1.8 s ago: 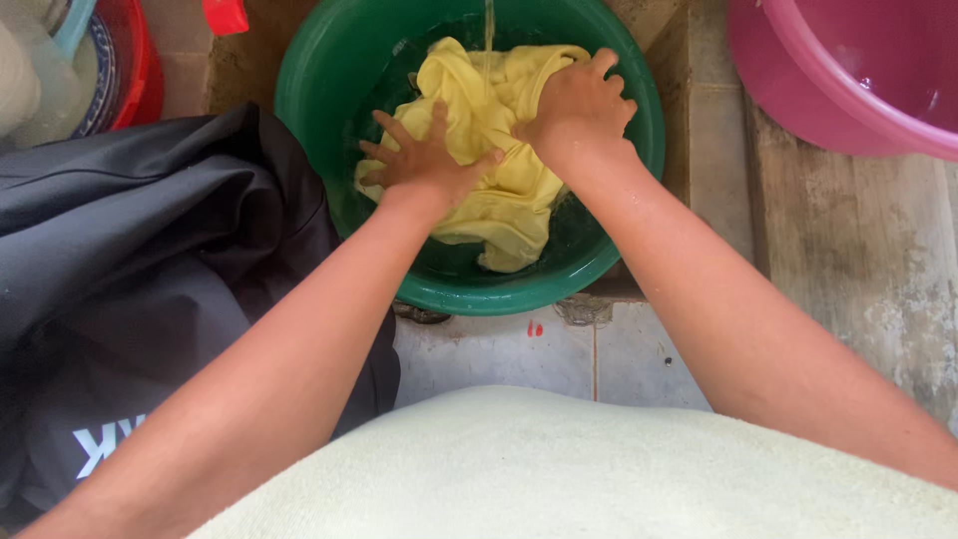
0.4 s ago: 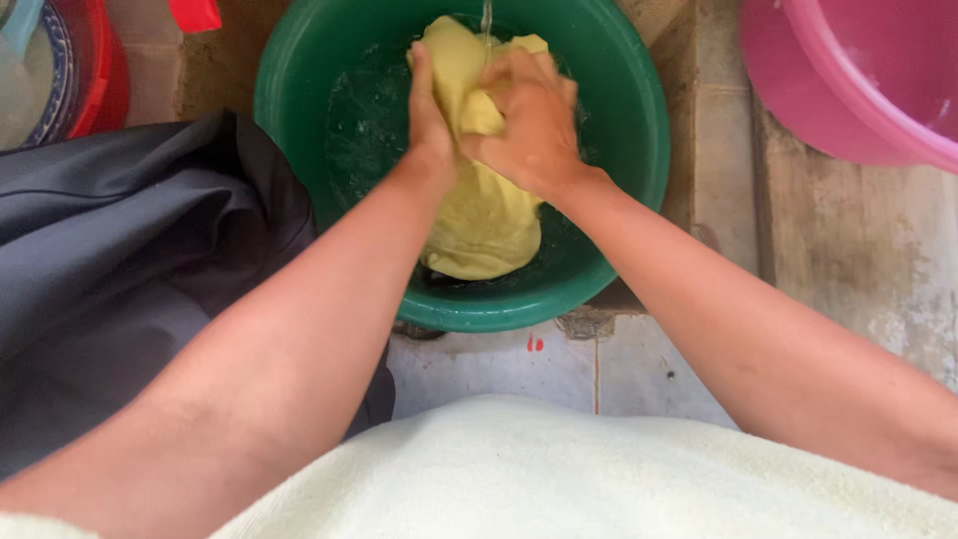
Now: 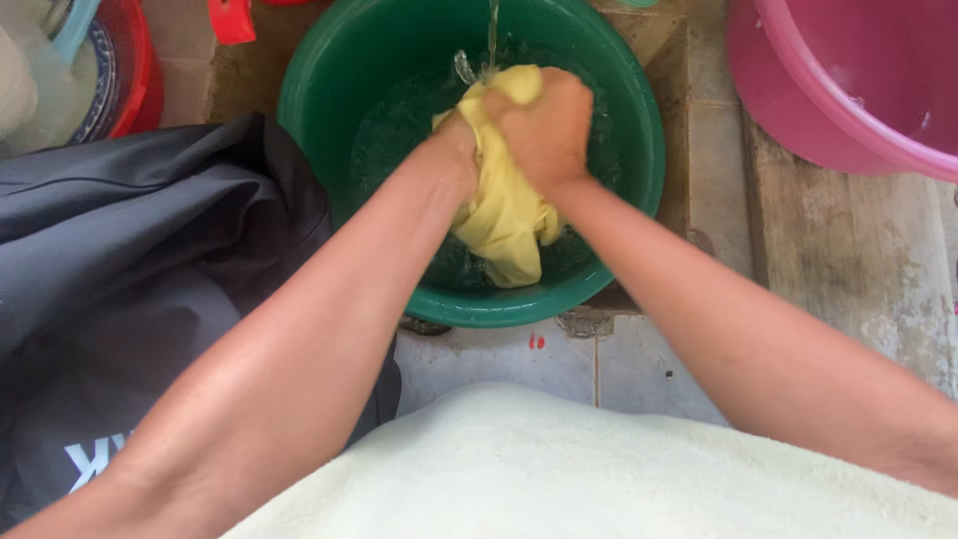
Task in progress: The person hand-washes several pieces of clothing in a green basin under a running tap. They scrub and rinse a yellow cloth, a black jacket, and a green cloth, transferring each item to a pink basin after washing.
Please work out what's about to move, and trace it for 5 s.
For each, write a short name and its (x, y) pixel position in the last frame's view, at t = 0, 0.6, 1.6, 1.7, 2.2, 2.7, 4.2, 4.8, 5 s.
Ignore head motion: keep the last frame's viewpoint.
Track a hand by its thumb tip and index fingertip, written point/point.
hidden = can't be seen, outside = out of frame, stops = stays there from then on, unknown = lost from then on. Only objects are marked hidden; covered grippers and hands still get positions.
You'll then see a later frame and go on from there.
yellow cloth: (497, 172) (477, 174) (480, 180) (479, 173) (457, 140) (489, 152) (604, 129) (560, 69) (574, 66)
left hand: (477, 82)/(504, 104) (486, 173)/(451, 128) (453, 163)/(415, 141) (454, 161)/(417, 159) outside (431, 55)/(492, 138) (451, 77)/(613, 112) outside outside
right hand: (487, 97)/(505, 96) (480, 174)/(504, 112) (517, 174)/(503, 101) (547, 193)/(513, 96) (524, 70)/(496, 71) outside/(446, 4) outside outside outside

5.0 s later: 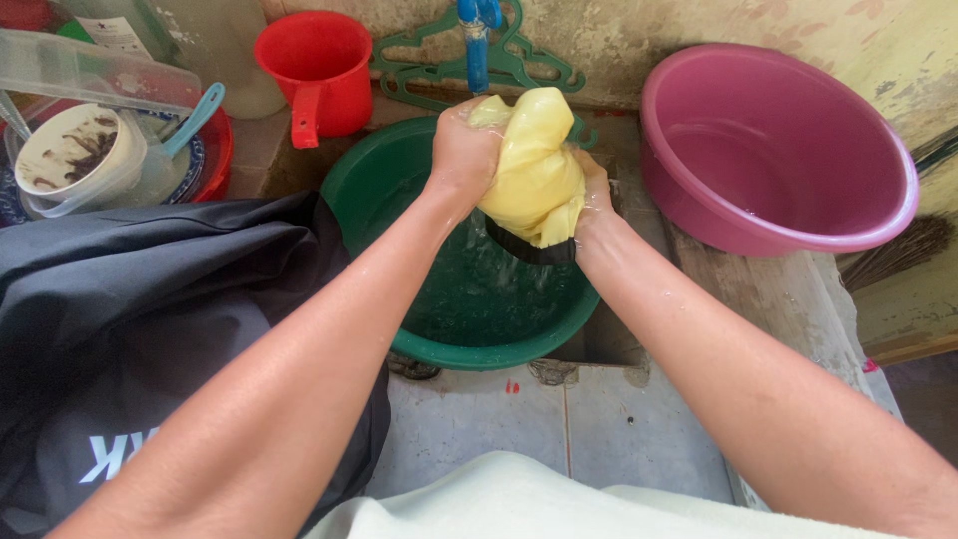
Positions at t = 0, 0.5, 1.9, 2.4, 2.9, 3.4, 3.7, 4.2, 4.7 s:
yellow cloth: (530, 172) (538, 215) (527, 262) (488, 222) (702, 145) (703, 206) (756, 152) stops
black jacket with white lettering: (168, 356) (168, 356) (168, 356) (168, 356) (168, 356) (168, 356) (168, 356) (168, 356) (252, 250)
left hand: (511, 115)/(514, 122) (529, 174)/(529, 167) (548, 239)/(547, 218) (448, 188)/(499, 183) (635, 130)/(628, 142) (683, 183)/(666, 177) (647, 160)/(635, 167) (161, 317)/(195, 287) (244, 410)/(64, 269)
right hand: (571, 138)/(535, 140) (550, 171)/(491, 189) (503, 210)/(482, 243) (542, 165)/(498, 185) (812, 141)/(751, 133) (755, 173)/(775, 186) (681, 141)/(717, 118) (256, 355)/(327, 254) (157, 82)/(175, 75)

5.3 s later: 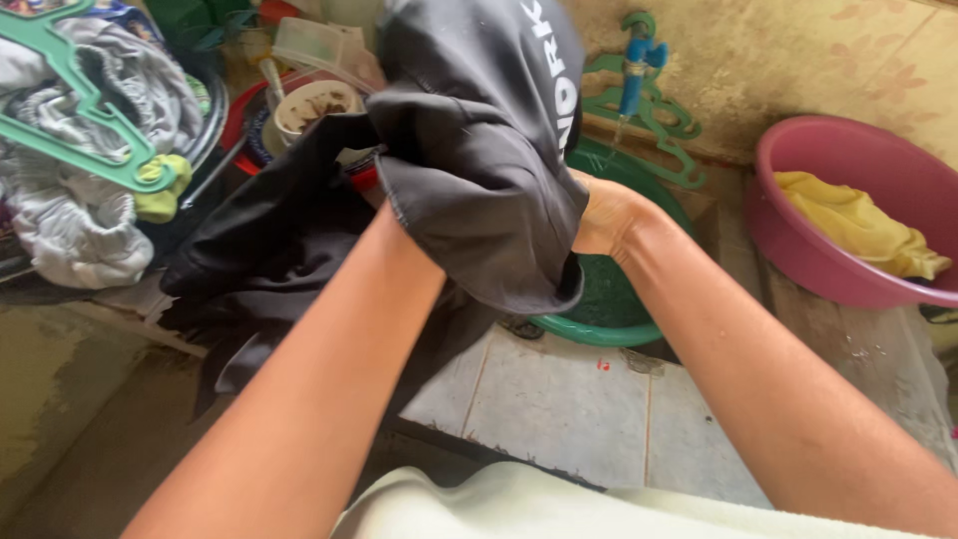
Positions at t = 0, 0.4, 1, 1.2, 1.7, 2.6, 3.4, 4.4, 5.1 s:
black jacket with white lettering: (476, 157) (575, 221) (637, 241) (601, 256) (569, 258) (559, 279) (573, 252) (542, 272) (554, 291)
left hand: (415, 105)/(377, 98) (514, 144)/(483, 48) (607, 157)/(572, 149) (569, 317)/(582, 228) (515, 265)/(549, 258) (551, 253)/(554, 226) (573, 307)/(547, 237) (524, 290)/(526, 250) (514, 281)/(507, 275)
right hand: (529, 162)/(496, 165) (623, 142)/(571, 133) (730, 167)/(669, 156) (653, 221)/(642, 234) (605, 280)/(637, 239) (569, 337)/(567, 318) (618, 231)/(667, 179) (579, 271)/(591, 251) (584, 251)/(590, 267)

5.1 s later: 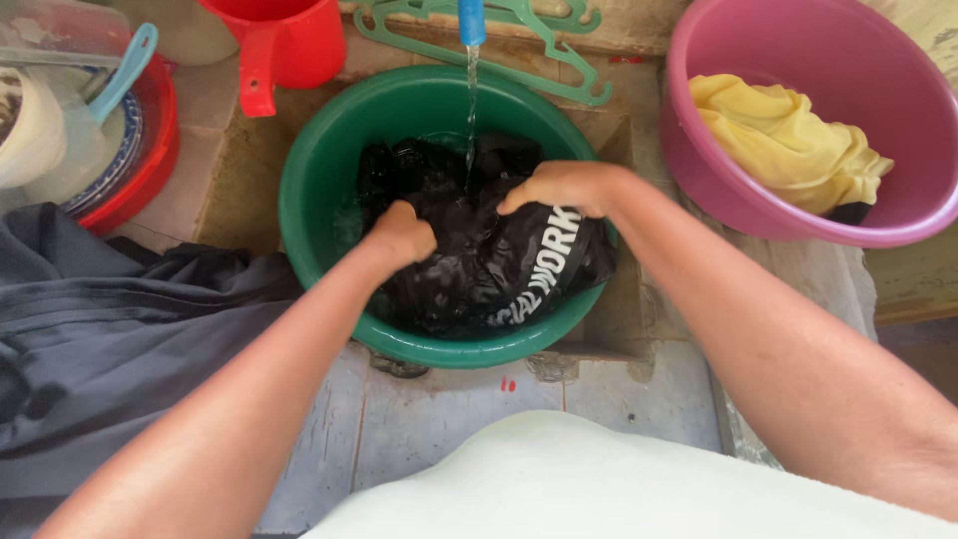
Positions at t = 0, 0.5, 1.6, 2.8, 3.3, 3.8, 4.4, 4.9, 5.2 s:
black jacket with white lettering: (479, 240) (476, 225) (477, 220) (464, 220) (466, 209) (475, 223) (489, 239) (469, 234) (469, 229)
left hand: (423, 244)/(415, 232) (470, 197)/(455, 158) (439, 177)/(424, 152) (442, 220)/(426, 188) (414, 192)/(411, 180) (413, 167)/(406, 168) (428, 162)/(388, 117) (427, 204)/(414, 174) (425, 193)/(405, 168)
right hand: (501, 208)/(517, 213) (477, 223)/(489, 146) (493, 198)/(493, 157) (476, 223)/(488, 180) (497, 175)/(503, 156) (504, 180)/(510, 159) (503, 194)/(503, 189) (468, 217)/(472, 178) (479, 205)/(491, 182)

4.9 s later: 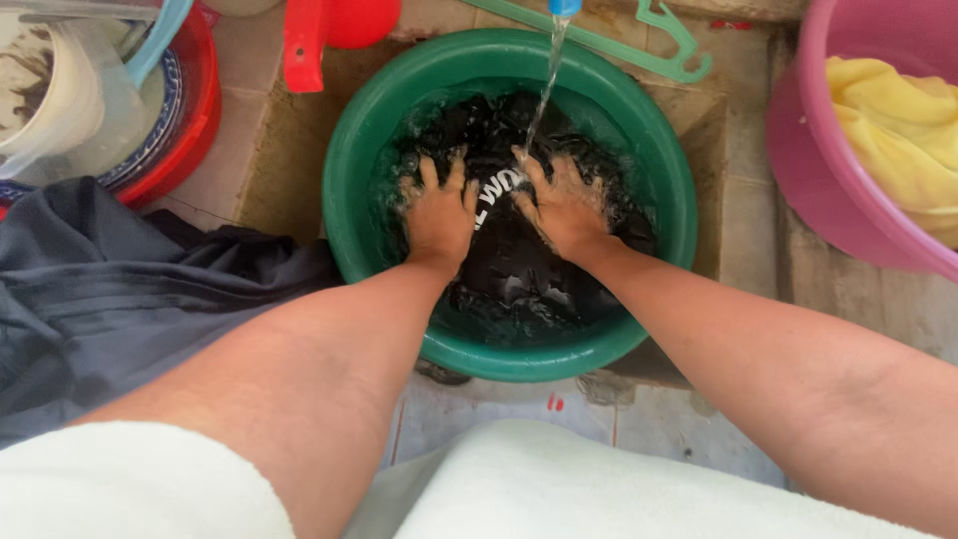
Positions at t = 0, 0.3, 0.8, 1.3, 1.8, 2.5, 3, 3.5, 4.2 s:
black jacket with white lettering: (516, 217) (516, 210) (516, 216) (533, 228) (505, 237) (527, 225) (510, 229) (585, 183) (521, 224)
left hand: (474, 184)/(461, 152) (471, 172)/(451, 145) (459, 168)/(448, 167) (460, 162)/(484, 168) (421, 214)/(386, 185) (597, 147)/(572, 114) (552, 145)/(554, 131) (531, 35)/(547, 54) (479, 144)/(444, 93)
right hand: (516, 199)/(522, 157) (527, 185)/(540, 160) (517, 189)/(518, 162) (608, 308)/(608, 180) (557, 270)/(559, 251) (607, 175)/(607, 200) (570, 193)/(597, 190) (706, 60)/(663, 73) (589, 178)/(624, 188)

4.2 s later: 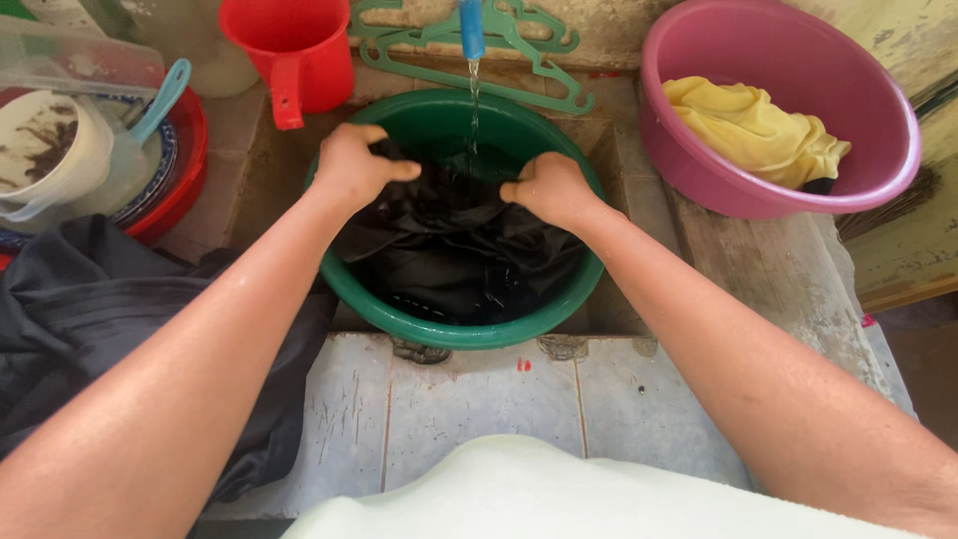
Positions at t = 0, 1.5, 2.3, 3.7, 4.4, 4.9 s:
black jacket with white lettering: (457, 237) (459, 245) (467, 248) (479, 244) (483, 238) (465, 233)
left hand: (413, 171)/(382, 136) (433, 182)/(424, 165) (490, 169)/(484, 174) (423, 170)/(456, 221) (461, 192)/(404, 178) (471, 248)/(446, 193)
right hand: (506, 192)/(536, 199) (491, 206)/(504, 182) (500, 155)/(511, 158) (500, 220)/(469, 172) (543, 198)/(587, 172) (477, 231)/(517, 198)

